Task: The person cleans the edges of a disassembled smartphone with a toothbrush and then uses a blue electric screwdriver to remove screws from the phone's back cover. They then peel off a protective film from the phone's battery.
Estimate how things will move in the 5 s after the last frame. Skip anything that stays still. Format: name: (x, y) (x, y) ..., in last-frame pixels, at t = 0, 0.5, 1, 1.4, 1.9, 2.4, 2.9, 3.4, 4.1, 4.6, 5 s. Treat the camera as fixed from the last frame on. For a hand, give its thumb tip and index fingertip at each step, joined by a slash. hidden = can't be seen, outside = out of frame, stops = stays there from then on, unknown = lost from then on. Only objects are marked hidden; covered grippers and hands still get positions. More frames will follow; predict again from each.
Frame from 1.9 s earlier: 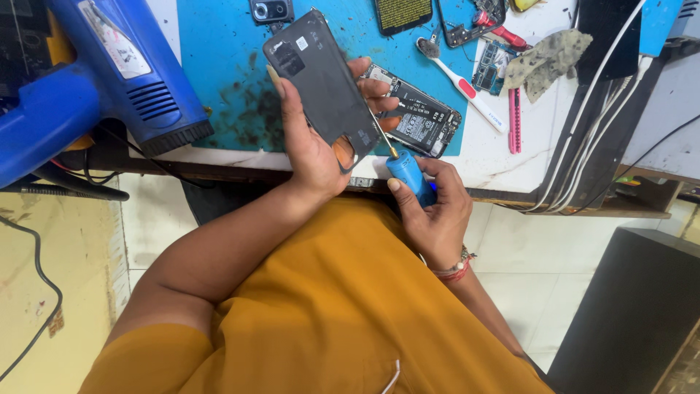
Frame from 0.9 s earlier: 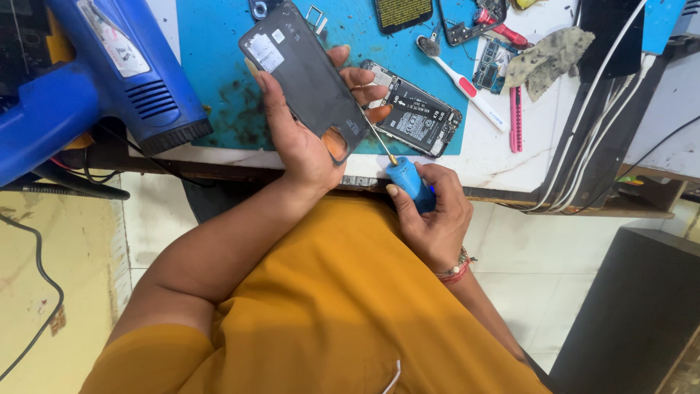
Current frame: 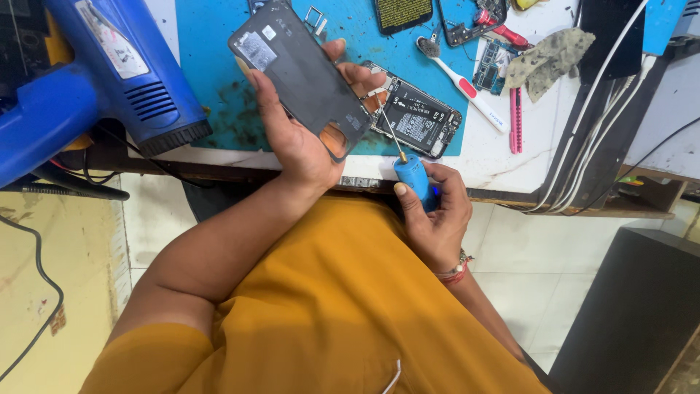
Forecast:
dark grey phone back cover: (301, 80) (299, 78) (298, 78) (297, 78) (297, 78) (292, 75) (291, 75) (288, 74) stops

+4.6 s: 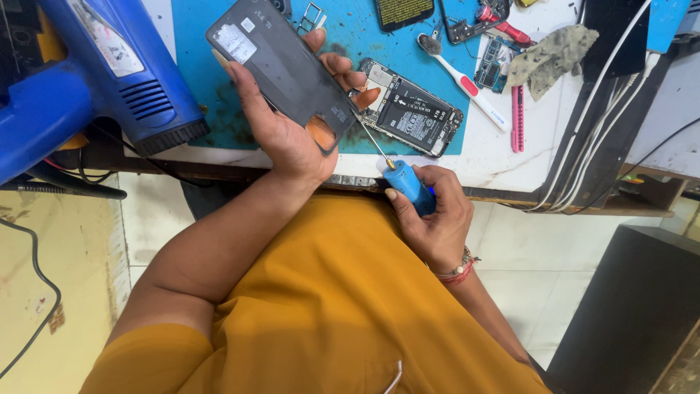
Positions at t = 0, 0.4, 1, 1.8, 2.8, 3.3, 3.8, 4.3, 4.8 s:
dark grey phone back cover: (282, 70) (283, 69) (287, 69) (289, 71) (289, 71) (293, 72) (296, 74) (307, 81) (331, 88)
blue electric screwdriver: (411, 188) (411, 189) (410, 193) (401, 191) (396, 189) (395, 188) (394, 187) (388, 189) (409, 150)
left hand: (223, 70)/(320, 44) (225, 68)/(322, 41) (231, 73)/(324, 38) (231, 77)/(329, 44) (230, 82)/(327, 46) (237, 84)/(334, 49) (241, 84)/(337, 51) (252, 85)/(349, 59) (281, 106)/(348, 40)
right hand: (392, 189)/(418, 175) (392, 190)/(417, 176) (389, 198)/(414, 176) (379, 198)/(406, 175) (372, 195)/(400, 171) (372, 193)/(399, 170) (373, 193)/(396, 171) (367, 196)/(391, 173) (387, 151)/(418, 131)

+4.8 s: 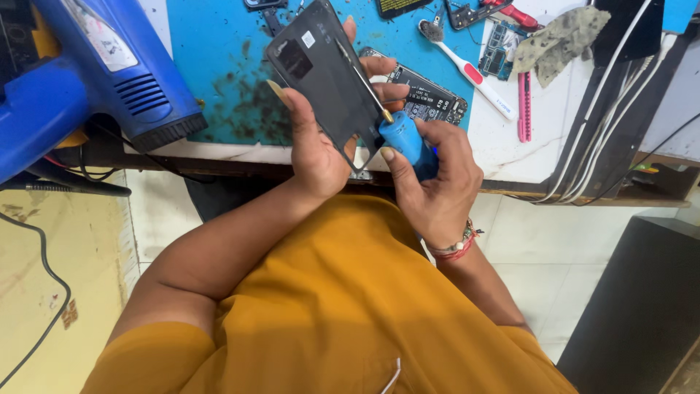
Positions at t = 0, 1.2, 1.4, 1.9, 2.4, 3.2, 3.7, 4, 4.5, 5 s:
dark grey phone back cover: (328, 84) (342, 90) (341, 91) (340, 91) (343, 93) (345, 95) (346, 93) (337, 87) (338, 88) (325, 88)
blue electric screwdriver: (410, 146) (406, 133) (405, 133) (404, 134) (404, 135) (404, 137) (386, 153) (380, 161) (383, 171) (381, 183)
left hand: (276, 103)/(345, 33) (313, 119)/(351, 39) (312, 120)/(351, 41) (313, 121)/(350, 42) (316, 123)/(355, 46) (318, 124)/(360, 47) (312, 114)/(368, 48) (296, 109)/(356, 39) (290, 108)/(357, 39) (260, 98)/(362, 37)
right hand: (387, 147)/(418, 126) (382, 136)/(416, 116) (380, 136)/(414, 117) (380, 136)/(413, 116) (379, 136)/(413, 116) (379, 142)/(413, 119) (364, 161)/(395, 131) (362, 171)/(388, 141) (362, 182)/(390, 151) (362, 193)/(388, 165)

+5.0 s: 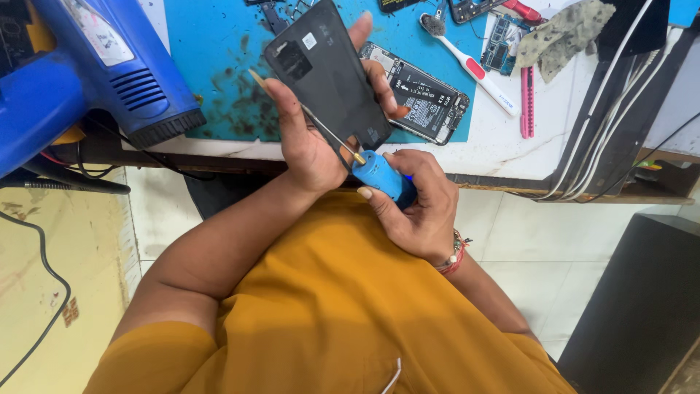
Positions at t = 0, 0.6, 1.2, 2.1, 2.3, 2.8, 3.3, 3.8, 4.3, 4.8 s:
dark grey phone back cover: (327, 82) (311, 76) (271, 57) (266, 49) (267, 49) (270, 50) (281, 58) (292, 64) (313, 71) (349, 88)
blue electric screwdriver: (384, 180) (392, 187) (380, 188) (382, 180) (382, 181) (378, 180) (374, 179) (374, 179) (460, 132) (604, 119)
left hand: (260, 91)/(365, 29) (200, 64)/(354, 53) (148, 36)/(295, 47) (146, 42)/(285, 40) (145, 42)/(288, 40) (150, 43)/(292, 42) (171, 42)/(302, 48) (197, 47)/(314, 57) (225, 49)/(347, 66) (286, 50)/(390, 36)
right hand: (364, 189)/(391, 161) (370, 195)/(395, 168) (363, 199)/(386, 172) (360, 195)/(381, 170) (359, 195)/(380, 170) (356, 193)/(377, 168) (352, 193)/(371, 165) (349, 192)/(368, 163) (436, 143)/(464, 122) (561, 73)/(588, 55)

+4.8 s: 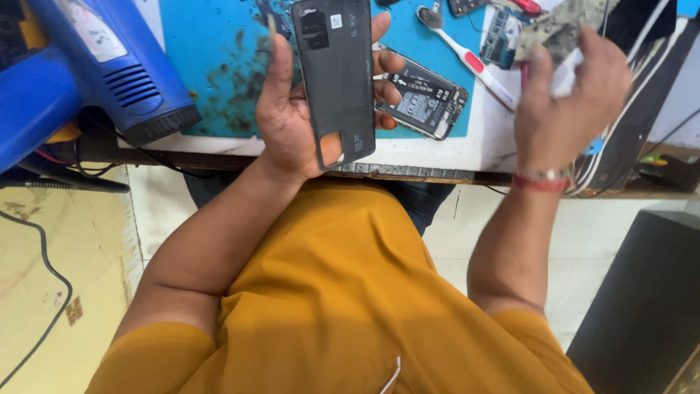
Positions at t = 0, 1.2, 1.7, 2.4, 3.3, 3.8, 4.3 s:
dark grey phone back cover: (336, 82) (335, 77) (359, 85) (307, 65) (365, 118) (308, 64) (293, 51)
stained grey cleaning cloth: (560, 30) (331, 131) (354, 88) (336, 134) (383, 6) hidden hidden
left hand: (269, 45)/(376, 27) (295, 49)/(374, 37) (314, 63)/(377, 46) (255, 40)/(332, 13) (356, 112)/(382, 100) (294, 36)/(318, 14) (222, 7)/outside
right hand: (553, 59)/(579, 40) (334, 143)/(325, 134) (354, 119)/(347, 110) (354, 141)/(357, 136) (381, 48)/(384, 44) outside outside

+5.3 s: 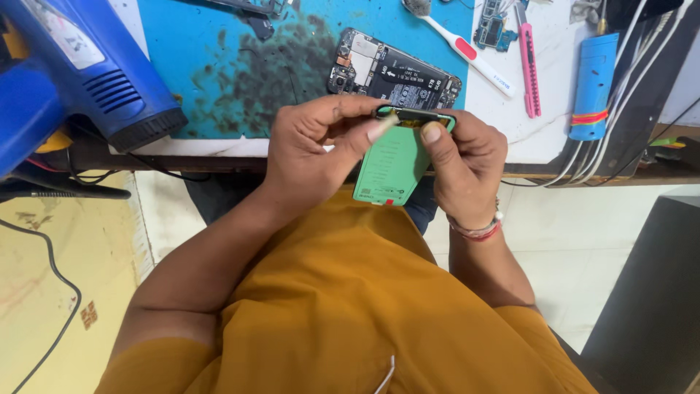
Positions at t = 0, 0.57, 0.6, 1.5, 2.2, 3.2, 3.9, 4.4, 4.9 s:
opened smartphone chassis with battery: (395, 76) (395, 76) (395, 76) (399, 75) (344, 59) (320, 86) (323, 93) stops
replacement LCD screen with COMBO film: (398, 153) (447, 163) (468, 156) (616, 66) (552, 52) (336, 78) (321, 77) (322, 84) (315, 89)
left hand: (377, 126)/(387, 105) (396, 136)/(401, 83) (391, 130)/(388, 57) (351, 82)/(357, 66) (375, 53)/(378, 6) (260, 1)/(342, 17) (323, 38)/(354, 7) (328, 52)/(358, 17) (303, 56)/(347, 30)
right hand: (431, 127)/(420, 122) (485, 157)/(489, 145) (505, 156)/(509, 144) (580, 144)/(601, 115) (494, 132)/(578, 86) (380, 148)/(392, 91) (390, 134)/(383, 115) (395, 142)/(372, 148) (396, 179)/(367, 149)

